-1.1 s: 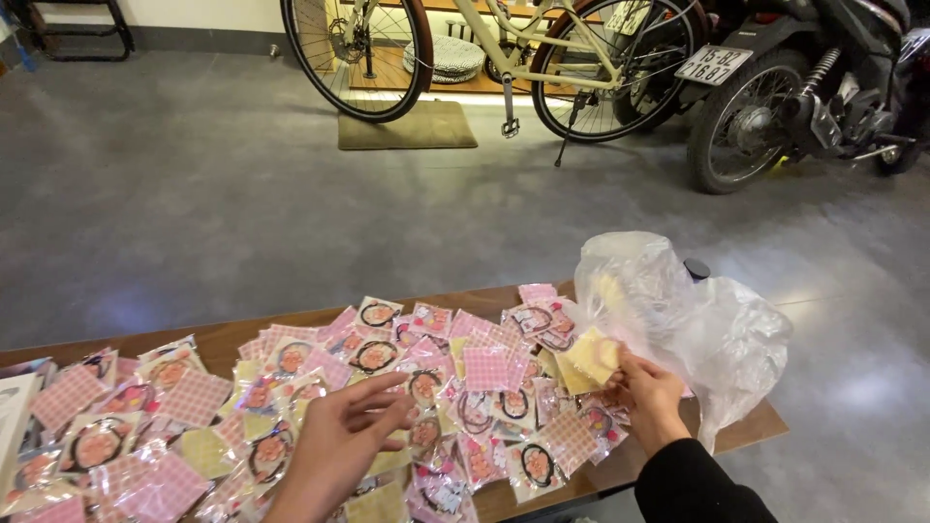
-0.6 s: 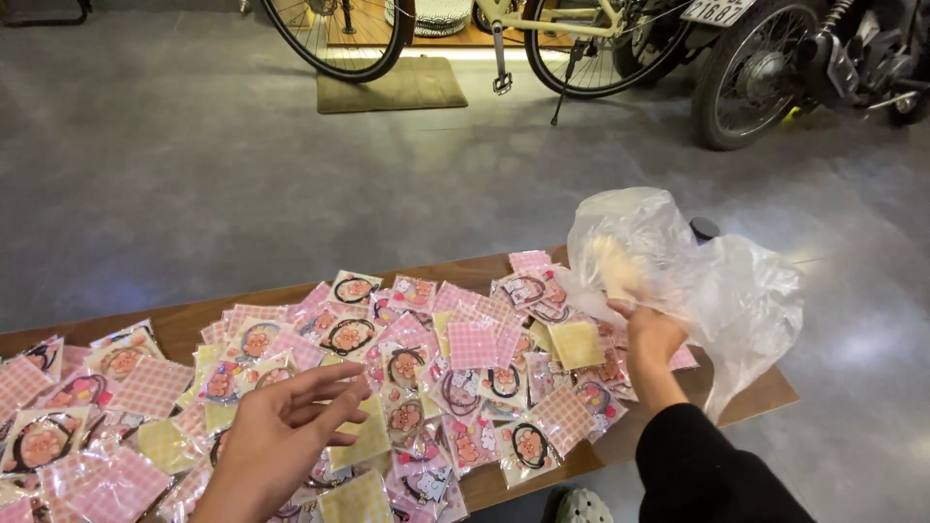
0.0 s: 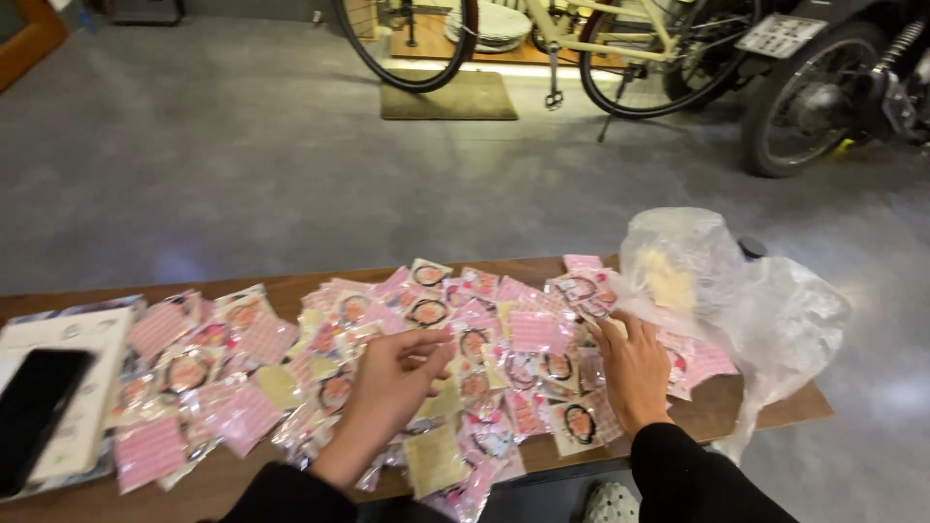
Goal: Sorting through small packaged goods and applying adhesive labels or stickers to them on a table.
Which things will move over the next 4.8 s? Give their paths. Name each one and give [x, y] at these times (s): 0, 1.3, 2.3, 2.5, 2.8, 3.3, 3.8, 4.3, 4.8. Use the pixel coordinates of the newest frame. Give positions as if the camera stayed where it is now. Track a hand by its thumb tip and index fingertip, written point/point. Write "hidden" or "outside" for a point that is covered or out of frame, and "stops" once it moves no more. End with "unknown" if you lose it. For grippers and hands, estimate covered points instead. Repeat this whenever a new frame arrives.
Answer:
yellow checkered packet: hidden [416, 331] [425, 344] [419, 345] [430, 337] [436, 342] [443, 357] [446, 337] [445, 341]
left hand: [452, 349]/[454, 337] [411, 329]/[406, 315] [427, 343]/[419, 326] [428, 339]/[427, 323] [436, 346]/[428, 322] [442, 353]/[441, 321] [444, 362]/[441, 325] [450, 346]/[447, 314] [448, 346]/[448, 322]
right hand: [595, 334]/[598, 323] [433, 342]/[438, 319] [448, 367]/[439, 319] [447, 373]/[444, 332] [452, 367]/[455, 334] [459, 364]/[459, 330] [463, 376]/[465, 347] [473, 340]/[473, 341] [469, 341]/[473, 331]

